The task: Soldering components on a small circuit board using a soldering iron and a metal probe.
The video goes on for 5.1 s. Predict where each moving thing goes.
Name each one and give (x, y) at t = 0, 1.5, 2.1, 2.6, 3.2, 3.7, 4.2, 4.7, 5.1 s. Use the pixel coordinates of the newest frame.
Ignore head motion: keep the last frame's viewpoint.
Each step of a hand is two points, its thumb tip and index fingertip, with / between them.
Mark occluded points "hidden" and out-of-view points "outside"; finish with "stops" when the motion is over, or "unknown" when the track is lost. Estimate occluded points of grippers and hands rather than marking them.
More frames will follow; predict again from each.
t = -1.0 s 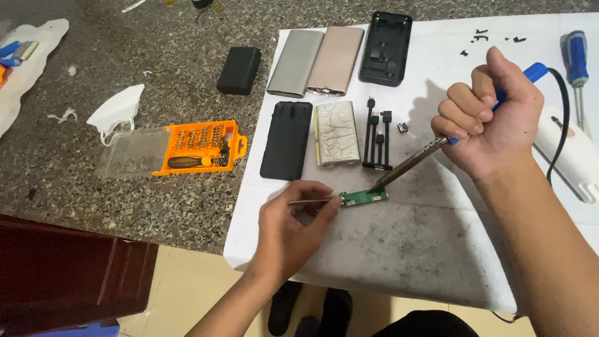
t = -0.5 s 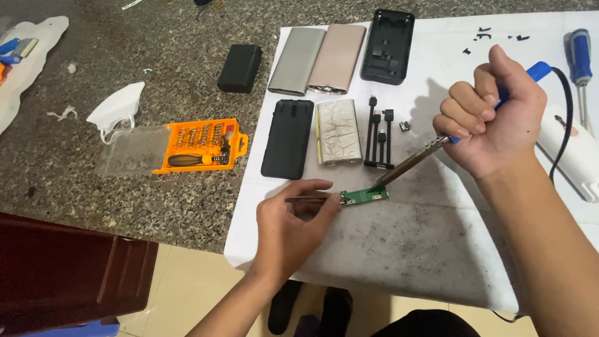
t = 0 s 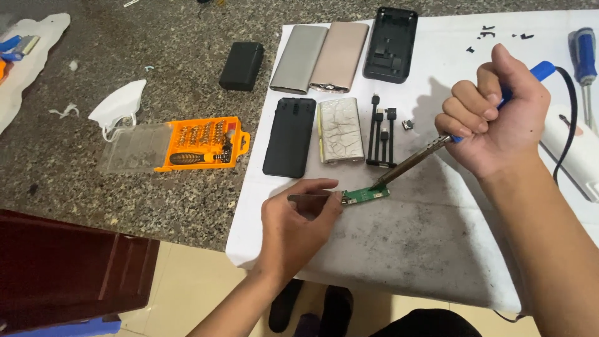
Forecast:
left hand: (339, 198)/(338, 187) (339, 203)/(340, 196) (338, 203)/(340, 196) (338, 203)/(340, 198) (338, 203)/(340, 197) (338, 203)/(338, 197) (334, 197)/(333, 193) (322, 194)/(325, 192) (327, 195)/(330, 191)

